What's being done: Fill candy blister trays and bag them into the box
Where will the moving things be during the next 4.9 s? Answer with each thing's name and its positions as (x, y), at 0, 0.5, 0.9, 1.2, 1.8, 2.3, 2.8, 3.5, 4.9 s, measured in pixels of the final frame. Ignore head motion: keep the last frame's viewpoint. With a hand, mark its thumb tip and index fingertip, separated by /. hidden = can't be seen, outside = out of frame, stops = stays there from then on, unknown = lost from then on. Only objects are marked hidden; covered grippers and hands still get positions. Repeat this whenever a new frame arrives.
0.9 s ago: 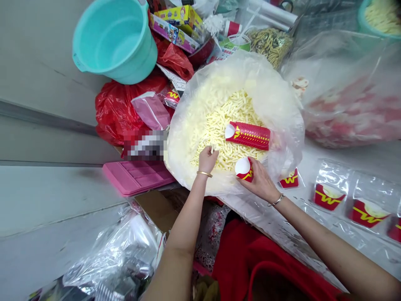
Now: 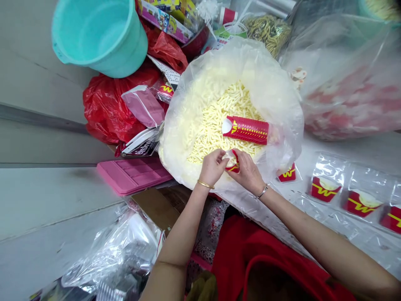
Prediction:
small red fry carton: (232, 162) (247, 170) (247, 170) (250, 171) (240, 168) (232, 158) (237, 166) (241, 162) outside
handful of yellow fry-shaped candy sticks: (226, 156) (231, 161) (246, 171) (249, 172) hidden hidden hidden hidden hidden
handful of yellow fry-shaped candy sticks: hidden hidden hidden hidden (214, 145) (226, 156) (237, 165) hidden hidden
left hand: (228, 160)/(226, 159) (236, 165)/(233, 163) (242, 172)/(244, 172) (251, 176)/(251, 174) (214, 147)/(214, 148) (227, 160)/(222, 163) (233, 164)/(237, 168) (221, 145)/(219, 148) outside
right hand: (228, 169)/(232, 151) (239, 176)/(248, 157) (242, 178)/(245, 161) (242, 181)/(248, 162) (236, 177)/(244, 156) (226, 167)/(234, 147) (234, 170)/(233, 154) (237, 169)/(245, 151) outside

